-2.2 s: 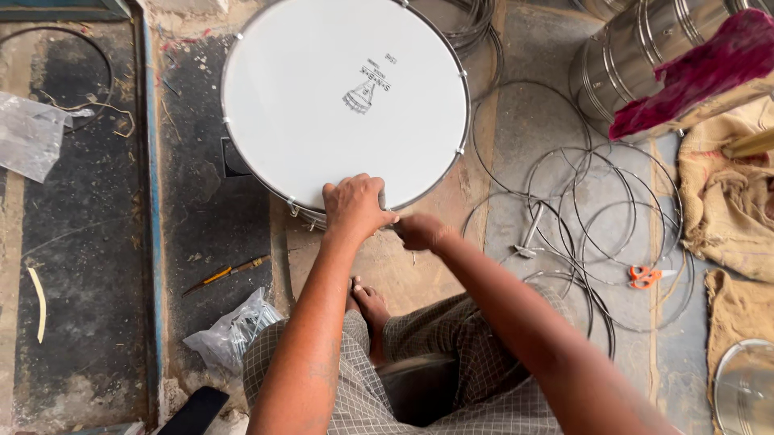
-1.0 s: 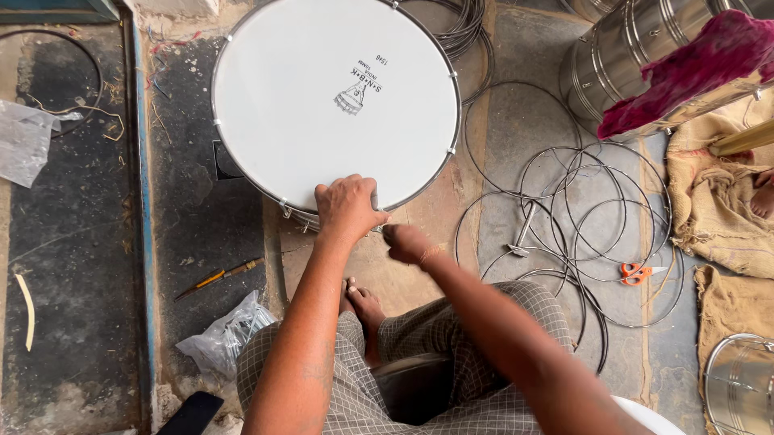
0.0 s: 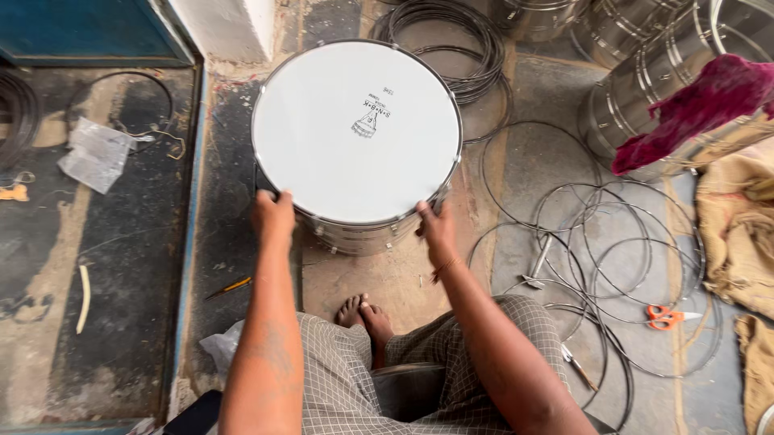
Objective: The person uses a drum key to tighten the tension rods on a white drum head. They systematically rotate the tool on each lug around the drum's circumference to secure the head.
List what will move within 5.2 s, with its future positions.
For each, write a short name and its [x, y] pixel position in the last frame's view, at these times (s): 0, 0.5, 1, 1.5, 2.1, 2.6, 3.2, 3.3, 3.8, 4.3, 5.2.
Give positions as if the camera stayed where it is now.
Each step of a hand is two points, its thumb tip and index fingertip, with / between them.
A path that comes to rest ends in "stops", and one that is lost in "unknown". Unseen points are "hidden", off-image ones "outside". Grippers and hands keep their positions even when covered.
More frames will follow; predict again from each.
drum with white head: [357, 135] [343, 146] stops
metal drum key: [431, 210] [438, 208] [371, 270] [378, 265] [371, 273] [379, 267] [366, 275] [371, 268] [410, 264] [397, 267] [372, 273]
left hand: [286, 193]/[278, 198] [361, 226]/[346, 231] [387, 242]/[373, 233] stops
right hand: [420, 203]/[426, 205] [438, 201]/[432, 193] [369, 273]/[363, 277] [376, 268]/[373, 272] [371, 278]/[368, 275] [381, 275]/[377, 278] [361, 274]/[359, 271] [356, 270]/[353, 263] [405, 261]/[408, 260] [347, 266]/[343, 262] [369, 285]/[366, 281]

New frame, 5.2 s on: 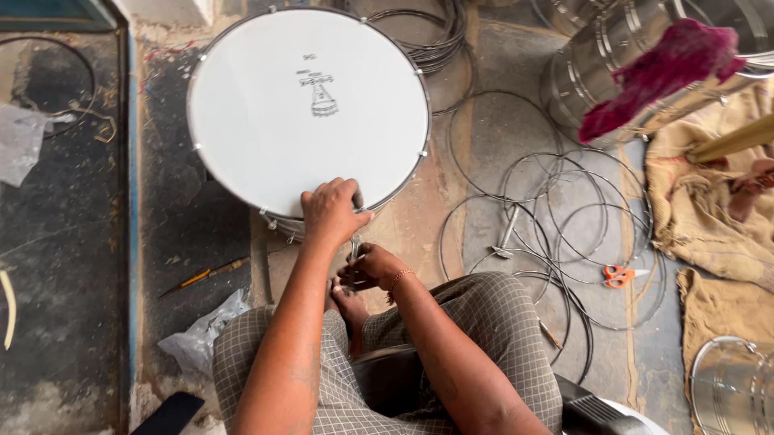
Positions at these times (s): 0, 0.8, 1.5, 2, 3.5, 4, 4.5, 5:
metal drum key: [354, 250] [387, 233] [378, 243] [371, 250] hidden hidden hidden [372, 241]
right hand: [352, 262]/[349, 259] [384, 238]/[388, 241] [339, 242]/[337, 239] [375, 260]/[374, 261] [344, 244]/[338, 242] [378, 237]/[382, 248] [352, 254]/[347, 248] [377, 251]/[371, 253]

